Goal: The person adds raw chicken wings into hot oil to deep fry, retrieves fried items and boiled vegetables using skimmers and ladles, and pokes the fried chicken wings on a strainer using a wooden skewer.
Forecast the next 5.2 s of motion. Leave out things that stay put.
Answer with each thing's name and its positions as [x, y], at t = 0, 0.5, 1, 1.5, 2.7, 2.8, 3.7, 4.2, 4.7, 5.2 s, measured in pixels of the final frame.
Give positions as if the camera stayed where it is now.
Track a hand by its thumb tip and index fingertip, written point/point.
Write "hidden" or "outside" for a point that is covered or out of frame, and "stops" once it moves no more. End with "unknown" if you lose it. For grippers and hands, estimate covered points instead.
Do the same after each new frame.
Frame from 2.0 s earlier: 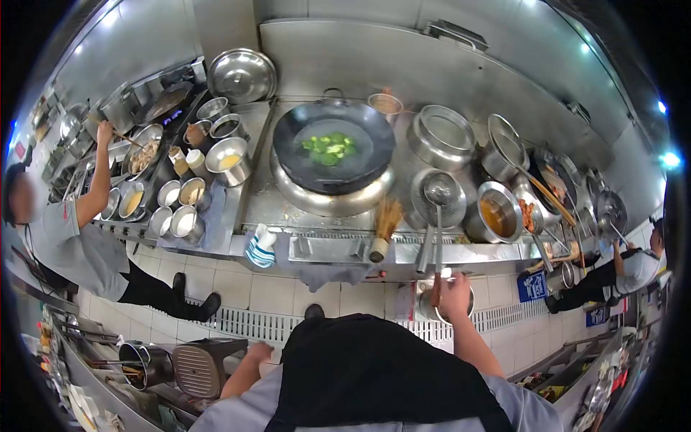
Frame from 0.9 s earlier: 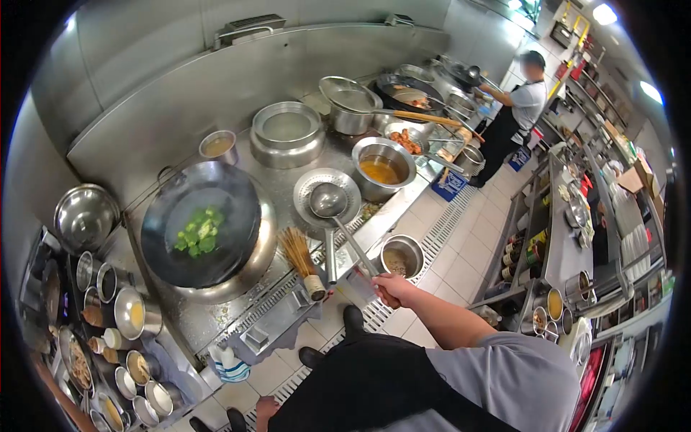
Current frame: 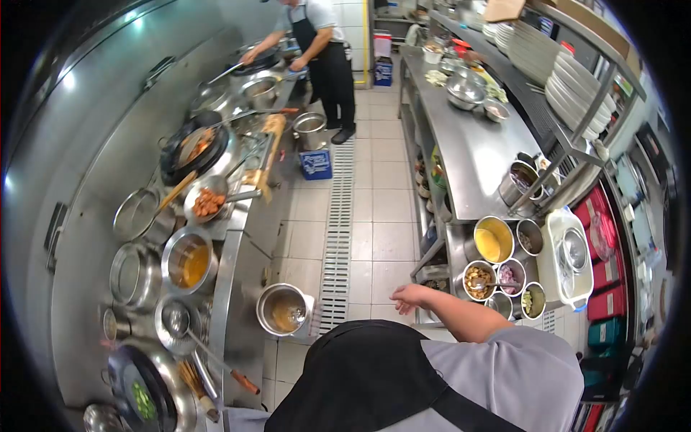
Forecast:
small steel bowl: [496, 110] [496, 110] [496, 110] [495, 111] [405, 102] [371, 102] [244, 127] [264, 132] [262, 131] [251, 151]
wire mesh skimmer with metal handle: [195, 141] [195, 141] [195, 141] [195, 141] [195, 141] [195, 141] [195, 142] [182, 118] [194, 134] [190, 117]
raw chicken wings: [494, 111] [494, 111] [494, 111] [493, 111] [404, 105] [369, 105] [245, 128] [265, 132] [263, 132] [253, 152]
left hand: [270, 398]/[270, 397] [272, 321]/[272, 322] [298, 248]/[297, 252] [314, 212]/[313, 217] [357, 107]/[362, 109] [348, 110]/[350, 112] [250, 140]/[243, 144] [281, 138]/[274, 144] [276, 145]/[270, 148] [264, 169]/[262, 170]
right hand: [389, 296]/[391, 299] [378, 237]/[378, 242] [467, 129]/[462, 131] [495, 115]/[495, 119] [419, 109]/[418, 110] [386, 107]/[384, 109] [236, 116]/[231, 114] [222, 87]/[221, 89] [232, 104]/[235, 103] [229, 76]/[229, 78]

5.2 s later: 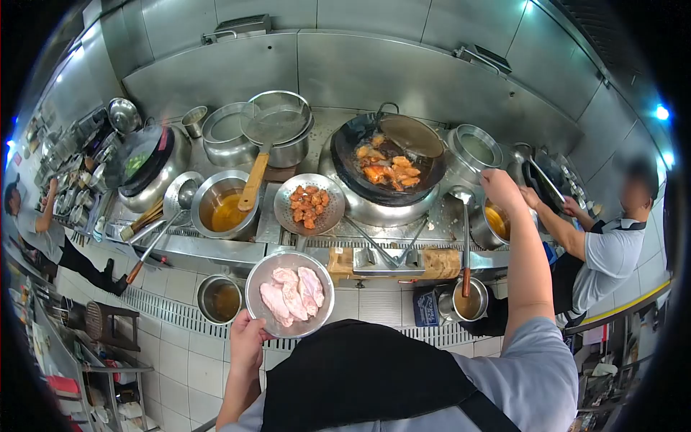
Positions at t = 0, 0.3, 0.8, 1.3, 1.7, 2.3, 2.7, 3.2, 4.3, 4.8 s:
small steel bowl: [289, 294] [290, 291] [294, 288] [304, 292] [295, 298] [287, 299] [280, 302] [281, 294] [310, 198] [318, 184]
wire mesh skimmer with metal handle: [413, 137] [402, 131] [395, 162] [397, 160] [393, 162] stops
long steel tongs: [392, 251] [392, 251] [392, 251] [392, 251] [392, 251] [392, 251] [390, 250] [396, 255] [368, 219] [398, 141]
raw chicken wings: [292, 295] [292, 291] [296, 289] [306, 293] [299, 298] [290, 299] [283, 302] [284, 295] [307, 200] [318, 187]
left hand: [261, 317]/[262, 313] [260, 311]/[260, 309] [265, 309]/[265, 305] [275, 314]/[275, 309] [267, 320]/[268, 313] [259, 321]/[259, 315] [251, 323]/[252, 318] [251, 312]/[253, 306] [294, 212]/[294, 213] [303, 196]/[302, 197]
right hand: [483, 180]/[483, 179] [442, 171]/[440, 171] [449, 232]/[443, 211] [450, 227]/[445, 208] [449, 236]/[439, 212] [401, 247]/[410, 247] [404, 248]/[399, 252] [393, 279]/[417, 269] [406, 240]/[418, 232] [425, 151]/[427, 149]

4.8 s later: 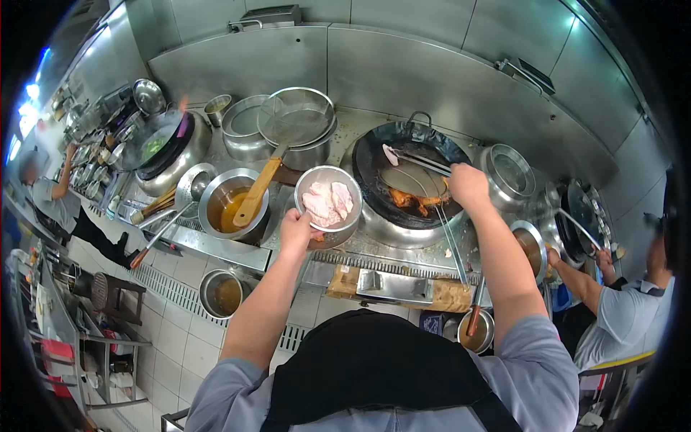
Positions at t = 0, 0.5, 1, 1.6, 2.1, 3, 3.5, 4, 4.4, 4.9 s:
small steel bowl: [328, 200] [342, 183] [339, 178] [336, 187] [345, 175] [346, 181] [339, 189] [341, 189] [351, 185] [346, 189]
long steel tongs: [423, 162] [436, 164] [430, 167] [433, 129] [425, 169] [413, 183] [437, 140] [435, 144] [422, 161] [441, 142]
raw chicken wings: [327, 203] [340, 186] [335, 184] [332, 193] [340, 181] [340, 189] [337, 196] [336, 198] [350, 196] [345, 198]
left hand: [309, 212]/[309, 213] [324, 198]/[325, 200] [324, 195]/[326, 196] [322, 204]/[322, 205] [334, 195]/[335, 198] [332, 202]/[332, 199] [326, 207]/[328, 201] [326, 208]/[326, 205] [338, 200]/[339, 196] [331, 205]/[332, 201]
right hand: [452, 177]/[454, 174] [482, 180]/[484, 164] [476, 185]/[482, 176] [470, 150]/[474, 142] [463, 187]/[470, 182] [460, 194]/[462, 176] [470, 153]/[476, 147] [475, 163]/[482, 151] [463, 179]/[471, 170] [461, 163]/[471, 160]

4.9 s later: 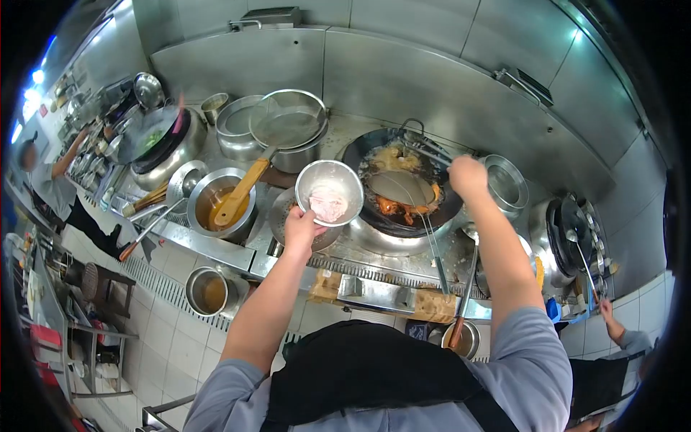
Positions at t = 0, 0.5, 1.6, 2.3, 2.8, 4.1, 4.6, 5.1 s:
small steel bowl: [329, 193] [341, 188] [335, 187] [336, 187] [348, 180] [268, 361] outside outside
long steel tongs: [429, 150] [390, 189] [431, 159] [411, 162] [409, 187] [393, 303] [376, 290] [367, 282]
raw chicken wings: [328, 203] [336, 199] [332, 196] [336, 197] [347, 191] hidden hidden hidden
left hand: [313, 209]/[315, 205] [321, 204]/[325, 201] [319, 205]/[318, 202] [322, 203]/[322, 198] [331, 196]/[332, 197] [265, 390]/[262, 379] outside outside
right hand: [449, 172]/[460, 169] [433, 205]/[440, 191] [469, 172]/[477, 162] [445, 169]/[446, 166] [450, 198]/[456, 184] [438, 312]/[441, 304] [391, 294]/[393, 295] [378, 278]/[381, 269]

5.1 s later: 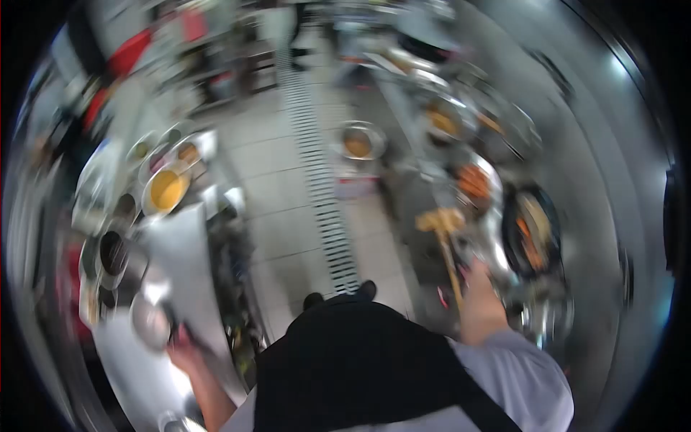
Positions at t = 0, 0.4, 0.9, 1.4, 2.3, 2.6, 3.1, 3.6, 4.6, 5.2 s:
wire mesh skimmer with metal handle: [538, 225] [538, 225] [538, 237] [537, 231] [539, 236] [541, 239] [545, 234] [551, 240] stops
long steel tongs: [464, 251] [478, 258] stops
left hand: [167, 332]/[173, 324] [205, 255]/[216, 256] [257, 234]/[262, 240] [278, 227]/[282, 230] [390, 193]/[388, 197] [397, 152]/[395, 155] [471, 205]/[466, 206] [533, 250]/[529, 248] [535, 225]/[532, 220] [524, 202]/[523, 195]
right hand: [472, 256]/[475, 256] [468, 242]/[470, 245] [527, 287]/[531, 281] [524, 273]/[528, 271] [526, 293]/[535, 283] [521, 287]/[531, 279] [538, 278]/[541, 275] [548, 281]/[545, 281] [552, 294]/[551, 287] [550, 295]/[550, 286]

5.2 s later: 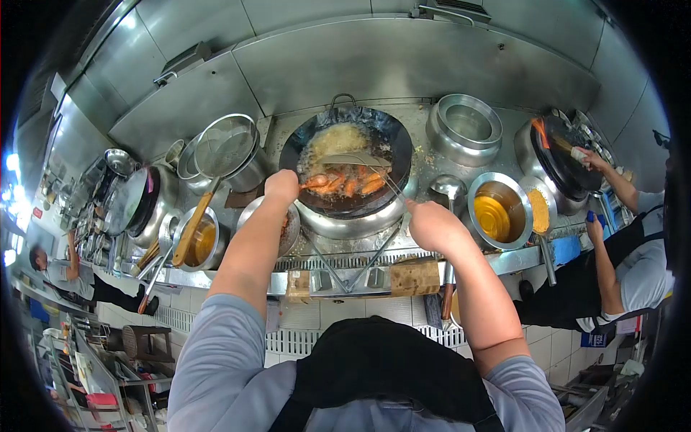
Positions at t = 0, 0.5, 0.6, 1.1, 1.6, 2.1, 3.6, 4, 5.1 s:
wire mesh skimmer with metal handle: [358, 161] [350, 166] [351, 170] [344, 173] [344, 173] [346, 173] [346, 171] [350, 169] [343, 167]
steel ladle with wooden handle: [450, 202] [450, 202] [450, 202] [450, 202] [458, 228] [420, 161] [360, 181] [398, 156] [361, 168]
left hand: [296, 188]/[289, 186] [305, 198]/[303, 199] [341, 239]/[339, 238] [345, 297]/[342, 296] [331, 319]/[328, 316] [413, 246]/[417, 246] [400, 237]/[408, 250] [396, 243]/[409, 246] [399, 241]/[410, 242]
right hand: [423, 218]/[413, 203] [407, 230]/[405, 208] [400, 242]/[401, 218] [416, 242]/[422, 228] [453, 275]/[455, 277] [428, 218]/[431, 219] [389, 228]/[381, 229] [405, 200]/[407, 205] [391, 216]/[383, 217]

